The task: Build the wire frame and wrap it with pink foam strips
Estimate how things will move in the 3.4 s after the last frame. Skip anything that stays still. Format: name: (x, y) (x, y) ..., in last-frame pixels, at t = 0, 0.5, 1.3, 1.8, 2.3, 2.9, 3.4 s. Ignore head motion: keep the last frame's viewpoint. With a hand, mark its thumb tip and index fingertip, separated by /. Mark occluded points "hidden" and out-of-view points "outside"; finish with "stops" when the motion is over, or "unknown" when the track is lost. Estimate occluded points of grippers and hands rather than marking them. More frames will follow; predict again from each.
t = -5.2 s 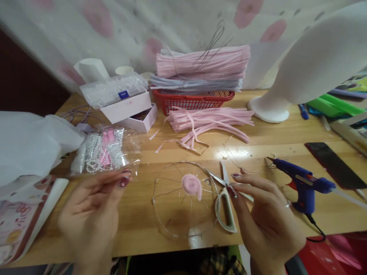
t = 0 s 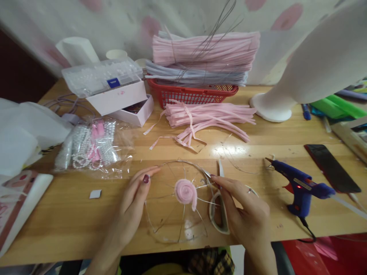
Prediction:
domed wire frame with pink coil: (184, 196) (186, 194) (188, 193) (186, 193) (184, 198) (186, 195) (195, 205)
left hand: (148, 175)/(157, 170) (178, 206)/(179, 178) (177, 195)/(186, 189) (170, 194)/(184, 184) (143, 172)/(151, 171) (139, 181)/(152, 172) (147, 199)/(132, 159)
right hand: (224, 190)/(213, 181) (201, 208)/(202, 202) (198, 206)/(196, 214) (199, 212)/(193, 215) (226, 194)/(213, 192) (226, 197)/(219, 215) (266, 185)/(269, 185)

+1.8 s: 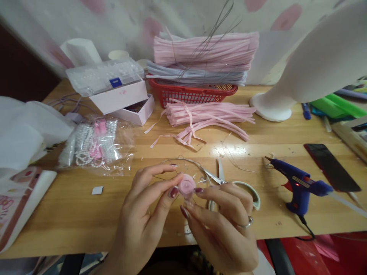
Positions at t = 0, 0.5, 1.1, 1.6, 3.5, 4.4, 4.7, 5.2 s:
domed wire frame with pink coil: (186, 188) (184, 194) (185, 191) (194, 197) (186, 172) (163, 174) (167, 173) (175, 171)
left hand: (170, 189)/(184, 179) (144, 169)/(152, 168) (140, 176)/(153, 169) (148, 194)/(133, 155) (188, 227)/(205, 219) (185, 193)/(191, 198) (173, 192)/(176, 209) (84, 177)/(82, 172)
right hand: (198, 206)/(192, 209) (225, 190)/(212, 188) (224, 193)/(217, 211) (261, 178)/(264, 178) (295, 199)/(271, 229) (252, 215)/(233, 225) (269, 223)/(242, 230) (293, 220)/(248, 201)

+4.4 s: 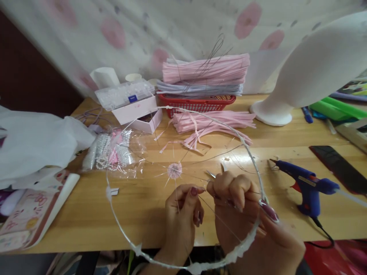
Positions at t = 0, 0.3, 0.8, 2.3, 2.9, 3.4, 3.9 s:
domed wire frame with pink coil: (175, 171) (178, 169) (186, 164) (198, 158) (184, 173) (171, 178) (172, 185)
left hand: (194, 186)/(200, 195) (184, 186)/(186, 205) (106, 176)/(103, 173) (152, 162)/(149, 162) (178, 161)/(176, 161) (172, 163)/(172, 167) (175, 172)/(168, 176)
right hand: (252, 197)/(237, 210) (263, 198)/(245, 211) (281, 193)/(247, 184) (281, 185)/(248, 183) (282, 188)/(244, 198) (272, 188)/(245, 199) (275, 178)/(254, 192)

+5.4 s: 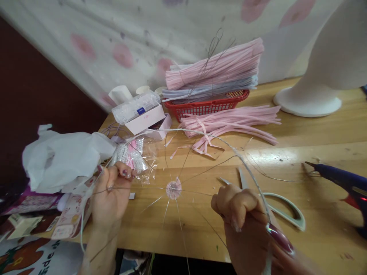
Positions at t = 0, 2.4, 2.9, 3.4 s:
domed wire frame with pink coil: (174, 189) (182, 198) (181, 205) (180, 202)
left hand: (107, 163)/(111, 189) (181, 181)/(183, 187) (185, 195)/(185, 197) (181, 194)/(183, 195)

